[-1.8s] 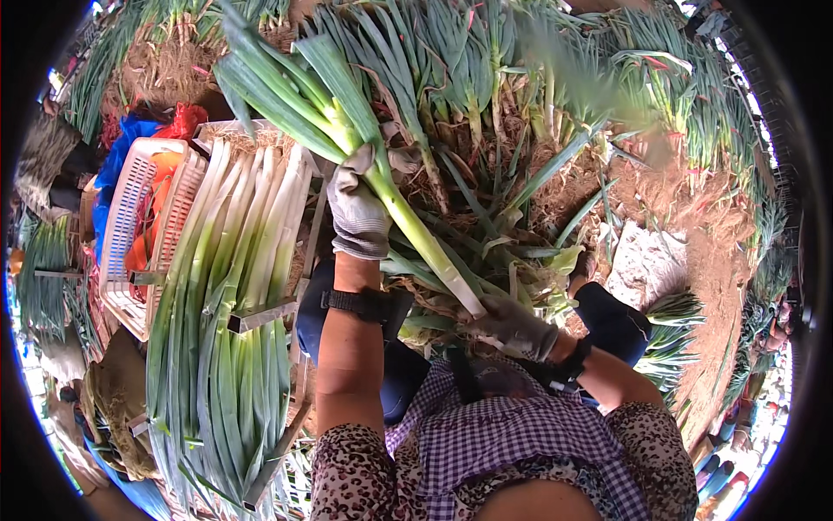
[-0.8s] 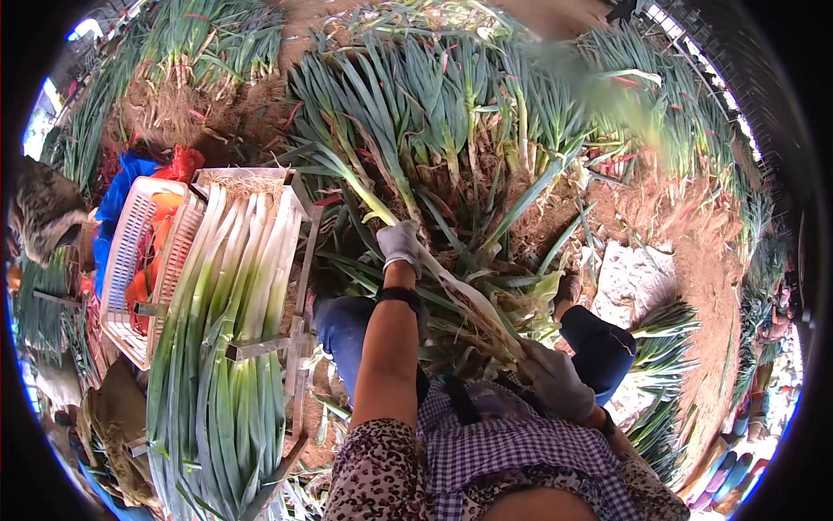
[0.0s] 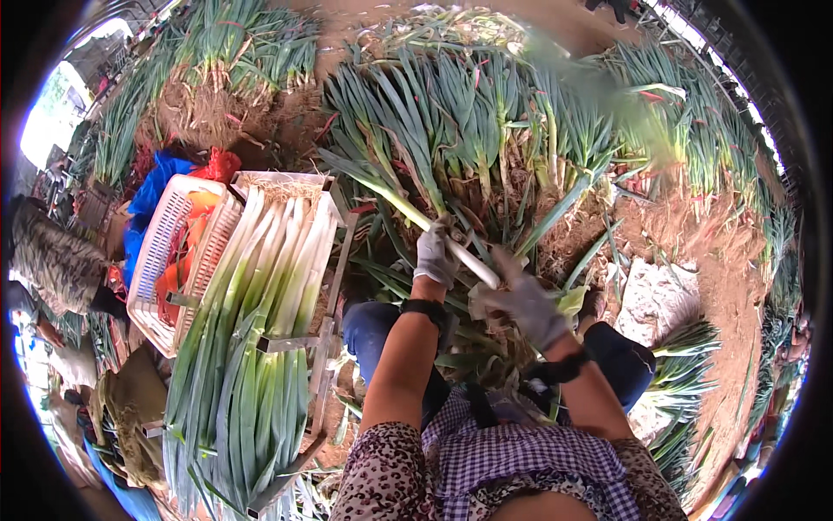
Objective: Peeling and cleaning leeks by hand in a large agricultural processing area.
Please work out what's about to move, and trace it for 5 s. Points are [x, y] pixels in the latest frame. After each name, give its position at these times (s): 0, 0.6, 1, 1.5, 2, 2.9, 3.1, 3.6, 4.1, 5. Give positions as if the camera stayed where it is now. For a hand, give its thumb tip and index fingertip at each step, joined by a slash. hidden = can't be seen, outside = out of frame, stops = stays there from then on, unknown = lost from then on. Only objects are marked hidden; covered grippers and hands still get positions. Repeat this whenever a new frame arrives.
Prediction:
slender leek: [419, 219] [433, 214] [563, 264] [645, 190] [235, 332] hidden hidden hidden hidden hidden
thick leek with long leaves: [427, 182] [427, 182] [427, 182] [427, 182] [427, 182] [429, 176] [438, 161] [464, 195] [421, 202] [373, 204]
left hand: [444, 215]/[447, 216] [455, 201]/[466, 204] [593, 288]/[579, 221] [306, 245]/[295, 128] [237, 382]/[212, 356] [397, 197]/[388, 186] [411, 194]/[406, 183] [433, 194]/[455, 196] [422, 197]/[421, 190] [368, 193]/[378, 187]
right hand: [487, 291]/[498, 254] [611, 309]/[608, 282] [585, 255]/[574, 240] [760, 259]/[742, 201] [498, 271]/[490, 271] [451, 246]/[459, 239] [468, 230]/[464, 228] [548, 330]/[537, 315] [463, 254]/[470, 240] [462, 297]/[466, 286]

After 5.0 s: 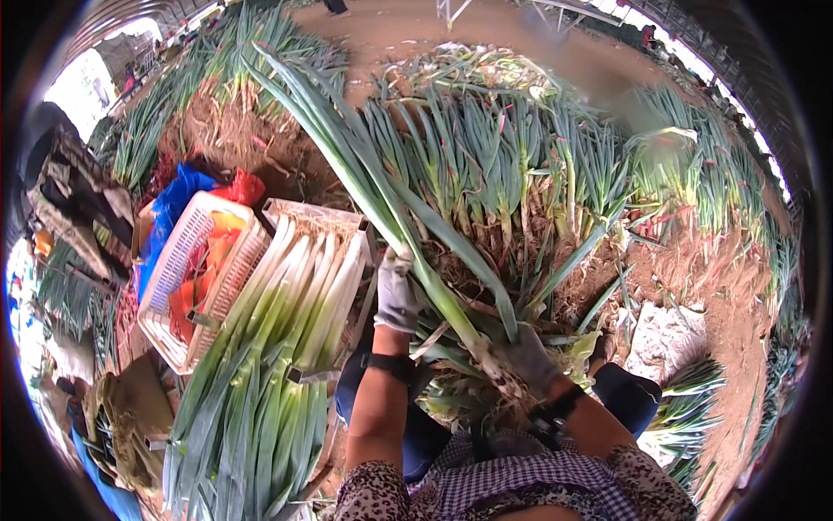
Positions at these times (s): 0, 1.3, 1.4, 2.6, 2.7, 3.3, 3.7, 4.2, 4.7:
thick leek with long leaves: [406, 250] [450, 254] [447, 255] [435, 254] [435, 255] [435, 256] [444, 254] [428, 247] [429, 253]
left hand: [403, 241]/[412, 235] [448, 246]/[468, 240] [441, 244]/[462, 237] [442, 248]/[431, 238] [441, 249]/[429, 238] [443, 246]/[432, 236] [450, 252]/[442, 241] [436, 244]/[427, 235] [442, 251]/[432, 243]
right hand: [483, 341]/[486, 330] [457, 287]/[455, 254] [455, 284]/[456, 247] [467, 302]/[470, 286] [465, 305]/[468, 287] [462, 321]/[471, 309] [466, 304]/[478, 297] [512, 315]/[518, 312] [510, 339]/[523, 322]

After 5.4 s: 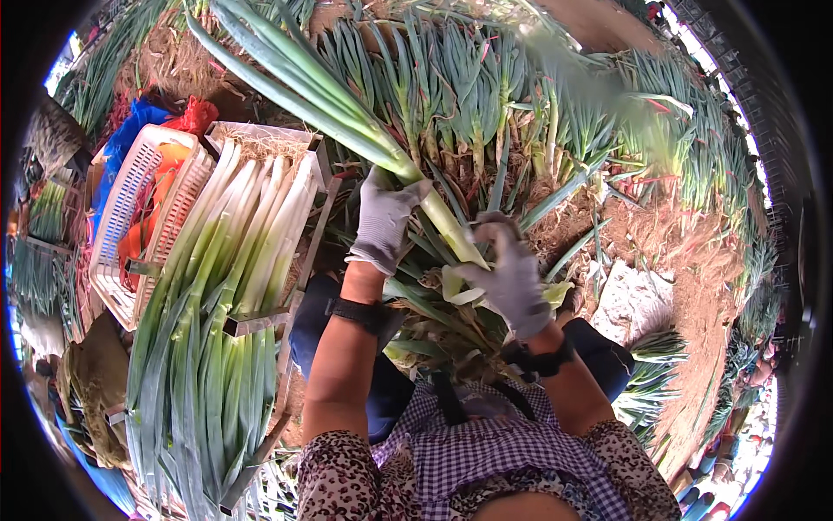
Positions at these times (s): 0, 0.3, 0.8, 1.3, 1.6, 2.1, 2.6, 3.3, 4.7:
thick leek with long leaves: [409, 175] [405, 172] [389, 175] [397, 173] [400, 186] [415, 170] [431, 177] [431, 189] [411, 160]
left hand: [420, 177]/[410, 164] [419, 171]/[408, 163] [393, 162]/[373, 157] [408, 182]/[407, 168] [421, 180]/[420, 182] [426, 158]/[426, 163] [446, 165]/[447, 164] [432, 176]/[438, 177] [436, 164]/[435, 161]
right hand: [460, 254]/[477, 233] [445, 247]/[461, 231] [514, 311]/[524, 292] [465, 285]/[472, 284] [508, 333]/[519, 343] [536, 372]/[548, 349] [515, 317]/[510, 315] [536, 370]/[537, 350] [495, 230]/[510, 224]

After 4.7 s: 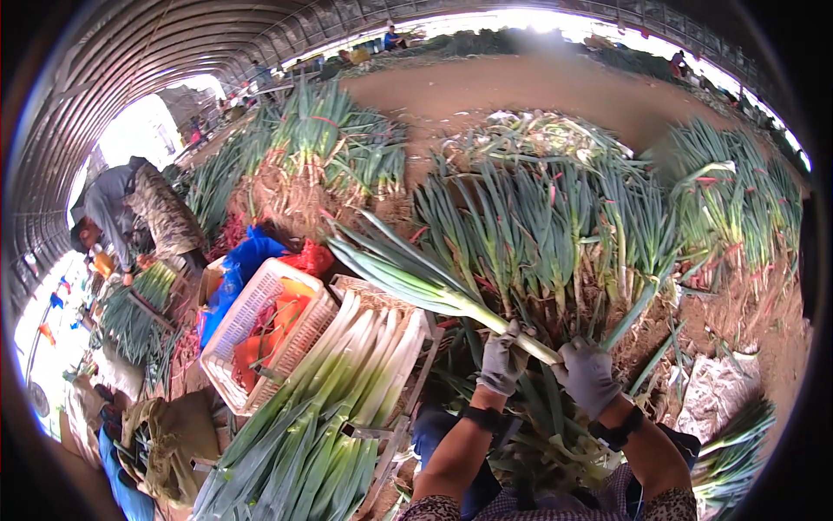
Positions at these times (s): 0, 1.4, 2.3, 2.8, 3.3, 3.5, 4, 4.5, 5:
thick leek with long leaves: [488, 319] [497, 319] [502, 331] [501, 333] [500, 337] [497, 338] [491, 333] [486, 329] [489, 324]
left hand: [507, 319]/[506, 318] [506, 314]/[508, 313] [503, 322]/[505, 322] [507, 322]/[505, 326] [505, 323]/[499, 326] [502, 324]/[497, 325] [491, 317]/[487, 315] [492, 321]/[491, 323] [494, 325]/[496, 324]
right hand: [550, 362]/[561, 356] [650, 399]/[657, 395] [591, 408]/[599, 395] [586, 412]/[591, 400] [596, 412]/[600, 399] [579, 422]/[586, 417] [591, 416]/[586, 413] [625, 405]/[620, 399] [587, 420]/[582, 414]

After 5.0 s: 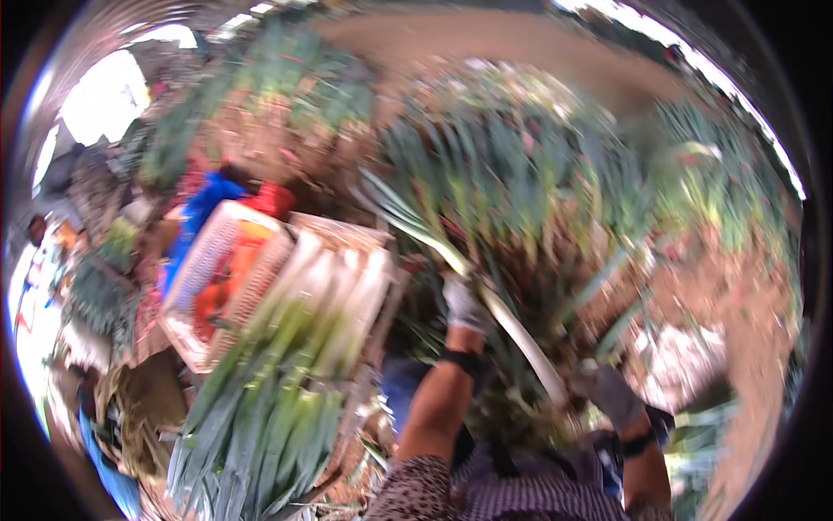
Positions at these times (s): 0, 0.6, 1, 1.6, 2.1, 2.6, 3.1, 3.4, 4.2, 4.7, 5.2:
thick leek with long leaves: [461, 266] [453, 262] [466, 280] [485, 315] [521, 321] [491, 305] [493, 331] [510, 339] [774, 340] [678, 457] [704, 448]
left hand: [466, 267]/[468, 266] [459, 264]/[463, 259] [494, 279]/[494, 289] [510, 317]/[506, 322] [528, 324]/[524, 330] [515, 312]/[513, 316] [522, 342]/[522, 343] [530, 346]/[528, 347] [746, 388]/[749, 360] [599, 377]/[601, 367] [713, 392]/[733, 370]
right hand: [567, 377]/[560, 370] [557, 385]/[549, 383] [547, 362]/[544, 364] [539, 421]/[535, 409] [579, 407]/[580, 387] [623, 359]/[627, 340] [583, 372]/[588, 361] [557, 408]/[566, 394] [691, 473]/[704, 453] [644, 450]/[645, 458] [675, 417]/[681, 421]

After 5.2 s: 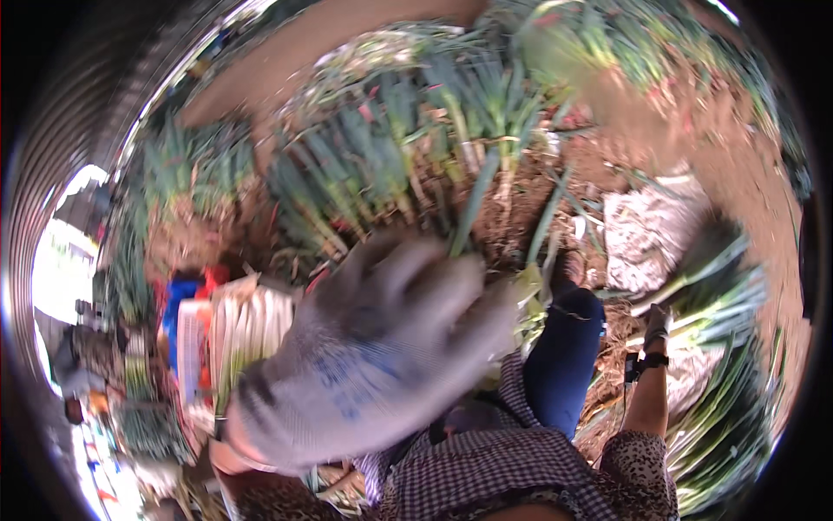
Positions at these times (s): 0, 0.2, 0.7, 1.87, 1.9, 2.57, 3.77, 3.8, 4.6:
left hand: [456, 329]/[490, 283] [345, 421]/[346, 398] [170, 448]/[161, 437] [143, 426]/[132, 417] [143, 424]/[133, 415] [260, 332]/[260, 320] [261, 292]/[261, 278] [261, 292]/[262, 279] [310, 290]/[313, 286]
right hand: [652, 294]/[664, 294] [616, 237]/[632, 226] [365, 318]/[366, 301] [175, 344]/[163, 341] [175, 344]/[163, 340] [205, 304]/[202, 294] [339, 255]/[344, 243] [340, 255]/[346, 243] [352, 264]/[360, 269]

